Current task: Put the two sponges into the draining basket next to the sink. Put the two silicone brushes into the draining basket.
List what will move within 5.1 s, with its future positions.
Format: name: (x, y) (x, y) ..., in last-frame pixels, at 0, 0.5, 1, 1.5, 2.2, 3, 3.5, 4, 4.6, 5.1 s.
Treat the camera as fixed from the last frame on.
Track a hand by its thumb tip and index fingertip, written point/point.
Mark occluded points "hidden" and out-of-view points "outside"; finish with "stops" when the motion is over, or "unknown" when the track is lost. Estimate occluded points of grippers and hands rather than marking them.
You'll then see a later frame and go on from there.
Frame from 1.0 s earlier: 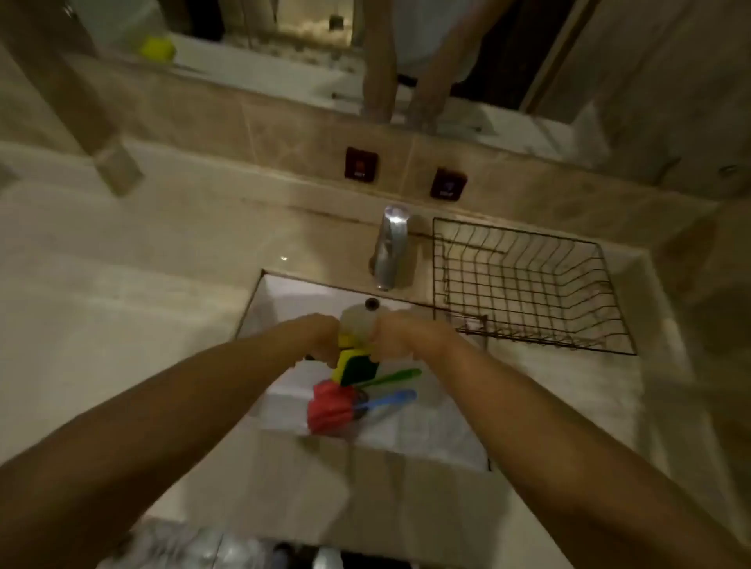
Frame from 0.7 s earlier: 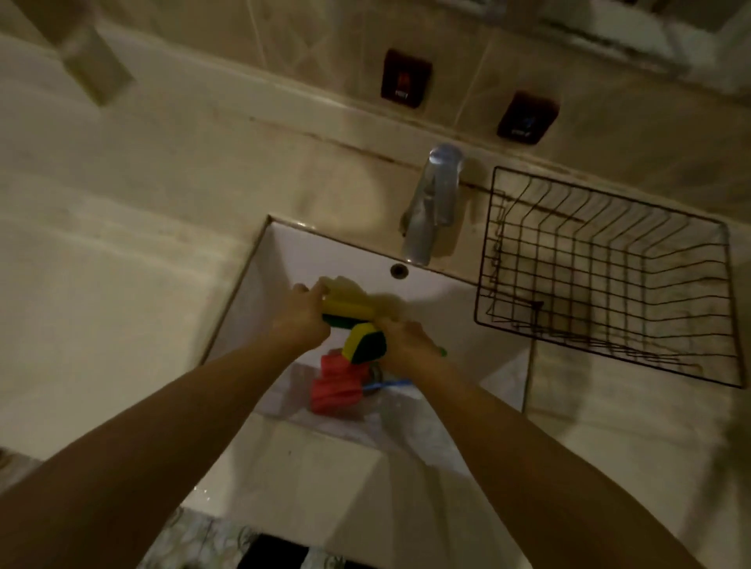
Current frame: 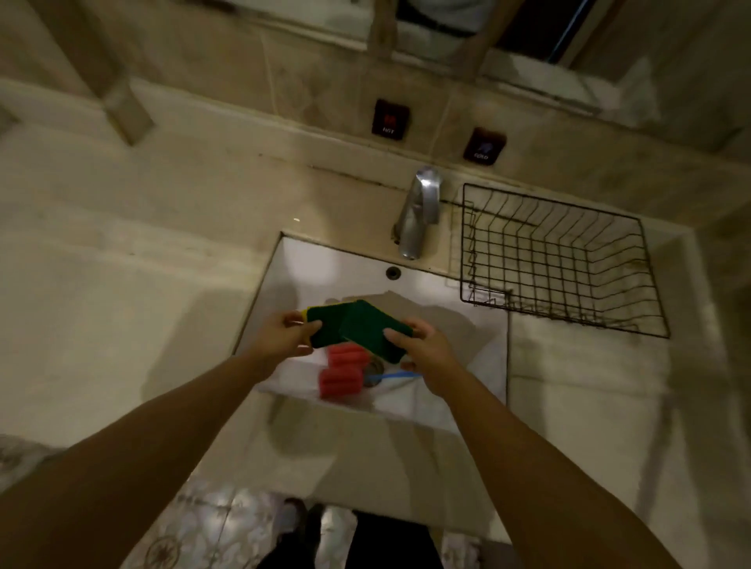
green and yellow sponge: (330, 323) (414, 319) (517, 276) (520, 256) (514, 226) (508, 230) stops
green and yellow sponge: (377, 330) (491, 311) (536, 235) (500, 234) (502, 248) stops
red brush with green handle: (365, 357) (365, 357) (365, 357) (365, 357) (365, 357) (365, 357) (372, 360) (401, 316) (516, 276) (523, 263)
red brush with blue handle: (365, 379) (365, 379) (365, 379) (365, 379) (365, 379) (365, 379) (360, 384) (382, 339) (484, 310) (492, 301)
left hand: (320, 324)/(317, 327) (393, 308)/(395, 305) (494, 271)/(492, 269) (498, 254)/(492, 256) (472, 262)/(458, 255) (400, 361)/(405, 362) (392, 369)/(394, 364) (417, 338)/(424, 336) (509, 310)/(522, 313) (517, 305)/(531, 310)
right hand: (385, 335)/(393, 324) (511, 332)/(513, 313) (552, 246)/(554, 244) (512, 236)/(512, 243) (531, 230)/(530, 233) (451, 330)/(443, 336) (402, 365)/(401, 370) (439, 336)/(431, 339) (548, 285)/(539, 279) (528, 262)/(523, 264)

